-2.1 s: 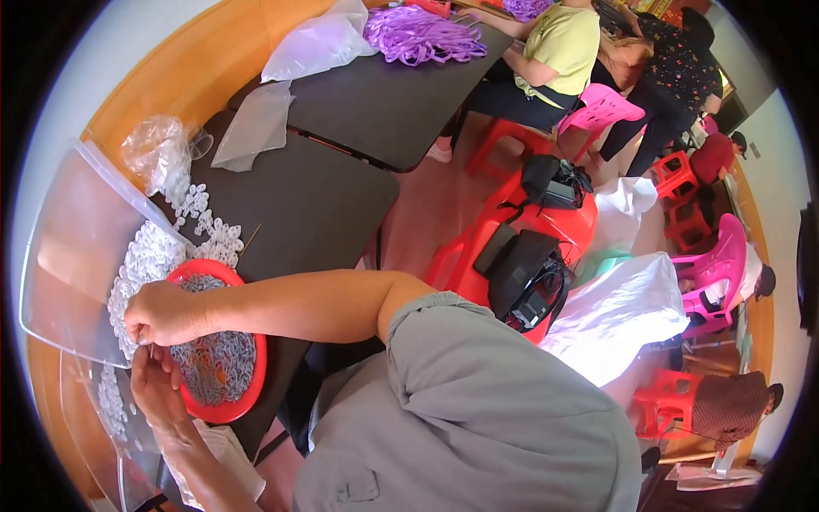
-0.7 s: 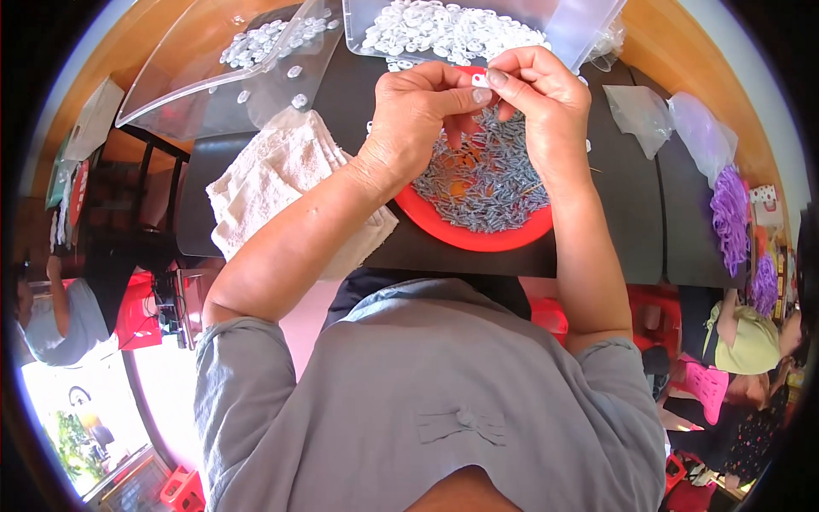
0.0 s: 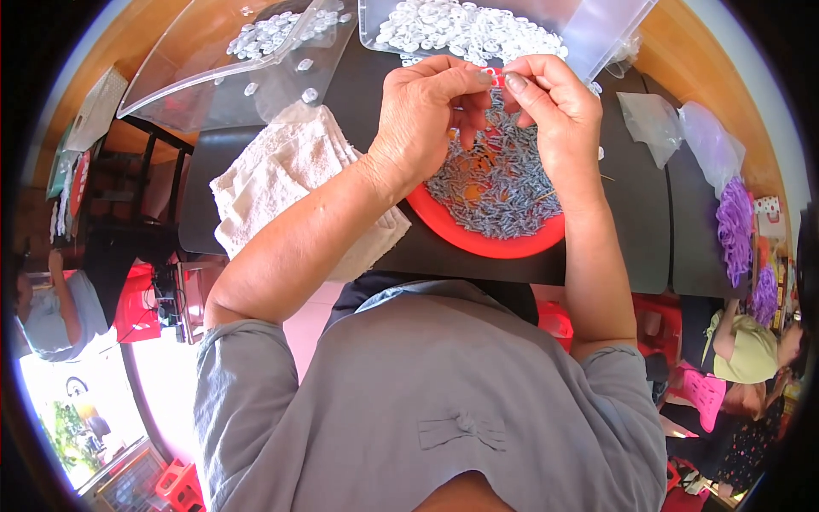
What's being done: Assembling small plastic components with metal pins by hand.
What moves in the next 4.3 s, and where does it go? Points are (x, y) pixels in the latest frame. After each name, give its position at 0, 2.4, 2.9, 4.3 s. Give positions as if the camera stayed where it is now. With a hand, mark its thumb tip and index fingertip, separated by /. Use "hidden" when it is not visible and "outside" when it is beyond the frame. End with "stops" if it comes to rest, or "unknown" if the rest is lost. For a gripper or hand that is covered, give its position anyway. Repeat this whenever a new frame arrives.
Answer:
left hand: (480, 73)/(486, 86) (493, 84)/(493, 90) (488, 92)/(486, 98) (478, 89)/(479, 95)
right hand: (511, 79)/(507, 73) (518, 79)/(517, 74) (507, 83)/(504, 80) (511, 96)/(498, 85)

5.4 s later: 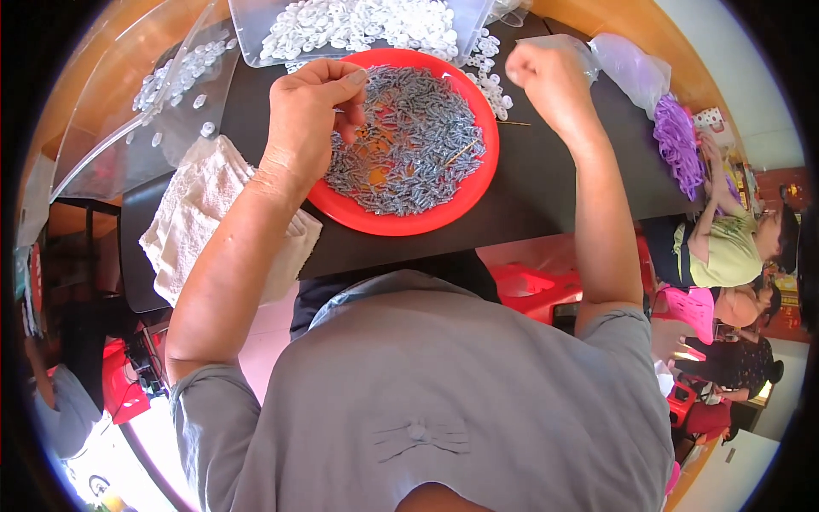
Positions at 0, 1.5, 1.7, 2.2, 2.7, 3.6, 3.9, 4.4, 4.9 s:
small white plastic piece: (365, 74) (370, 65) (333, 50) (333, 45) (343, 52) (360, 64) (361, 66) (375, 65) (373, 78)
white oval plastic cap: hidden (356, 104) (355, 100) (353, 89) (351, 78) (378, 56) (375, 57) (386, 57) (380, 71)
left hand: (359, 74)/(362, 82) (350, 62)/(362, 64) (324, 54)/(333, 53) (316, 46)/(327, 49) (327, 53)/(338, 53) (350, 66)/(357, 73) (350, 68)/(358, 75) (378, 67)/(374, 65) (383, 82)/(380, 59)
right hand: (513, 70)/(509, 64) (374, 102)/(369, 98) (324, 103)/(315, 103) (324, 104)/(315, 95) (357, 78)/(352, 77) (382, 55)/(375, 48) (382, 58)/(375, 50) (400, 50)/(387, 46) (395, 60)/(389, 75)

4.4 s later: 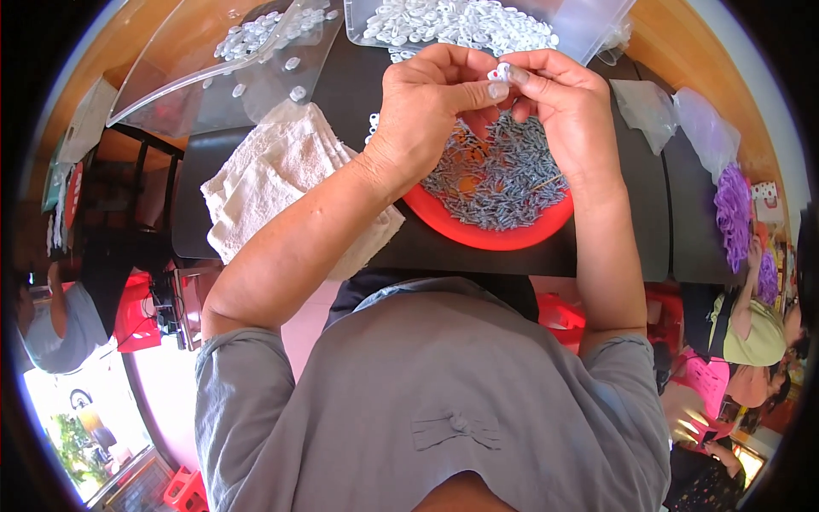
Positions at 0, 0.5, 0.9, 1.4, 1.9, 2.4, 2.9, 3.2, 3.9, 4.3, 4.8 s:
small white plastic piece: (495, 77) (491, 88) (487, 89) (490, 91) (495, 95) (497, 92) (502, 99) (500, 104) (463, 36) hidden hidden
white oval plastic cap: (504, 72) (498, 84) (495, 85) (496, 88) (500, 90) (501, 87) (506, 93) (500, 101) (463, 36) hidden hidden
left hand: (499, 80)/(493, 76) (502, 96)/(500, 72) (491, 98)/(492, 77) (493, 98)/(489, 80) (496, 104)/(498, 82) (501, 104)/(501, 74) (513, 124)/(507, 85) (507, 125)/(499, 98) (445, 47)/(444, 19) outside (380, 116)/(378, 105)
right hand: (521, 69)/(506, 60) (515, 77)/(504, 90) (513, 80)/(498, 89) (512, 80)/(499, 89) (513, 88)/(505, 105) (517, 80)/(502, 93) (523, 84)/(510, 103) (517, 89)/(508, 118) (517, 124)/(520, 115) (510, 160)/(515, 154) (490, 118)/(492, 119)

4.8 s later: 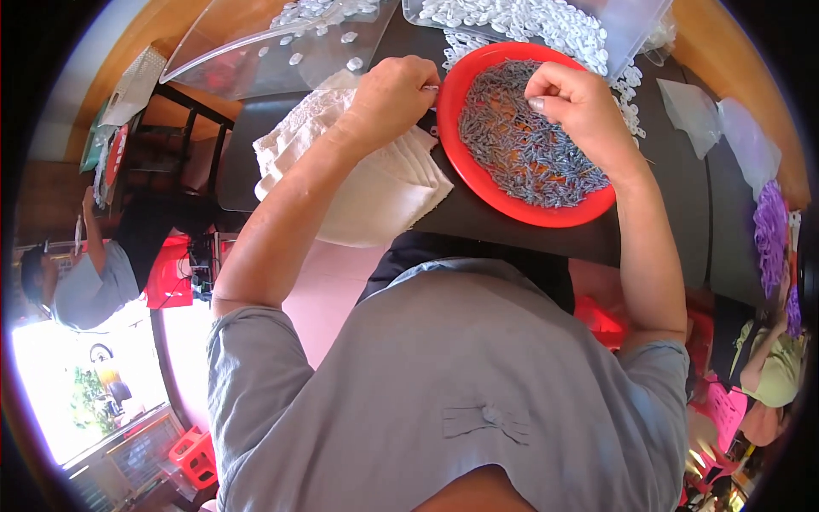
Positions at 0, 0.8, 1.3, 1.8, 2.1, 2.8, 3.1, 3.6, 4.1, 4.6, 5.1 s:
small white plastic piece: (431, 88) (432, 58) (544, 79) (535, 80) (540, 67) (535, 66) (536, 67) (526, 68) (526, 69) (533, 76) (528, 70)
small gray metal pin: (529, 101) (545, 77) (543, 73) (535, 76) (545, 67) (541, 66) (542, 68) (530, 69) hidden hidden hidden
left hand: (433, 93)/(432, 83) (447, 63)/(452, 66) (551, 99)/(551, 107) (540, 96)/(534, 106) (534, 69)/(533, 80) (532, 70)/(531, 79) (532, 71)/(530, 80) (527, 73)/(525, 79) (529, 73)/(524, 83) (529, 78)/(526, 87) (521, 71)/(522, 81)
right hand: (539, 101)/(541, 103) (555, 80)/(546, 75) (556, 77)/(552, 68) (548, 80)/(544, 72) (553, 70)/(547, 61) (551, 69)/(546, 62) (551, 69)/(546, 65) (537, 72)/(534, 69) (559, 72)/(549, 60) (551, 81)/(545, 71) (546, 78)/(541, 66)

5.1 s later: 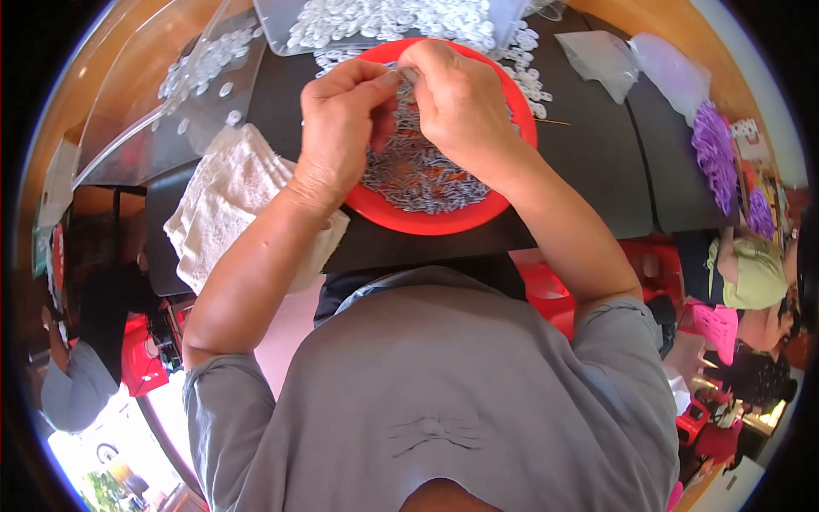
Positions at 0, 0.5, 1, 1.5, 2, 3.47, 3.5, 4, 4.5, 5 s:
small white plastic piece: (398, 70) (410, 87) (413, 89) (421, 89) (410, 74) (422, 92) (422, 93) (413, 100) hidden hidden
white oval plastic cap: hidden (538, 109) (532, 103) (481, 81) (432, 65) (426, 85) (425, 86) (414, 97) hidden hidden
left hand: (390, 74)/(395, 84) (403, 82)/(403, 94) (403, 83)/(405, 92) (417, 86)/(419, 98) (408, 71)/(413, 83) (437, 106)/(429, 75) (437, 106)/(426, 78) (435, 107)/(415, 94) (126, 39)/(116, 27) (378, 71)/(372, 58)
right hand: (420, 73)/(410, 62) (552, 98)/(555, 97) (542, 105)/(544, 99) (494, 75)/(482, 68) (442, 59)/(435, 52) (439, 73)/(428, 94) (438, 74)/(428, 97) (430, 86)/(427, 112) (550, 77)/(550, 75) (548, 94)/(548, 90)

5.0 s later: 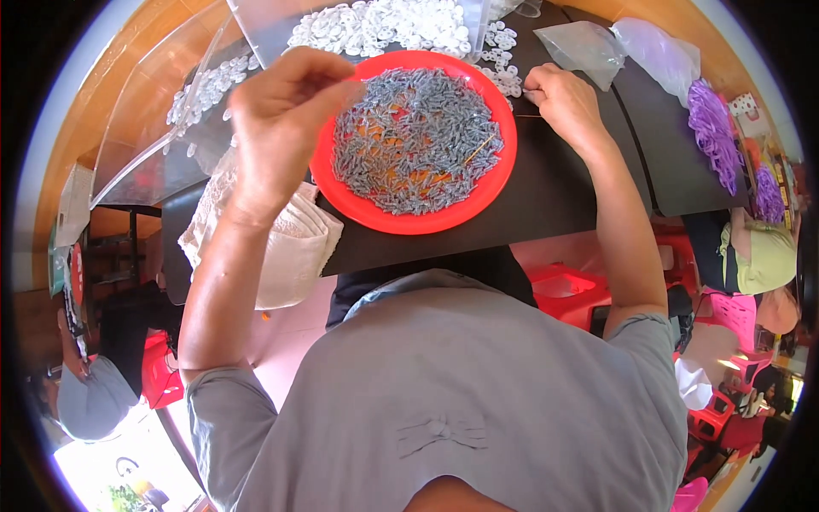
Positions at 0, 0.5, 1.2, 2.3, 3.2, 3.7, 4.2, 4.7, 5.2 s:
small white plastic piece: (525, 90) (467, 78) (405, 101) (397, 104) (399, 96) (397, 96) (399, 96) (397, 100) (392, 102)
small gray metal pin: hidden hidden hidden hidden (406, 86) (398, 92) (399, 94) (401, 100) (396, 102)
left hand: (355, 86)/(349, 75) (414, 110)/(413, 101) (402, 114)/(396, 107) (388, 93)/(394, 96) (389, 93)/(397, 95) (390, 97)/(395, 97) (392, 98)/(393, 104) (391, 101)/(394, 106) (391, 105)/(394, 108)
right hand: (534, 90)/(534, 86) (479, 80)/(471, 77) (413, 91)/(419, 90) (452, 137)/(442, 132) (414, 87)/(410, 87) (406, 92)/(403, 90) (407, 94)/(401, 93) (414, 98)/(411, 94) (411, 102)/(404, 97)

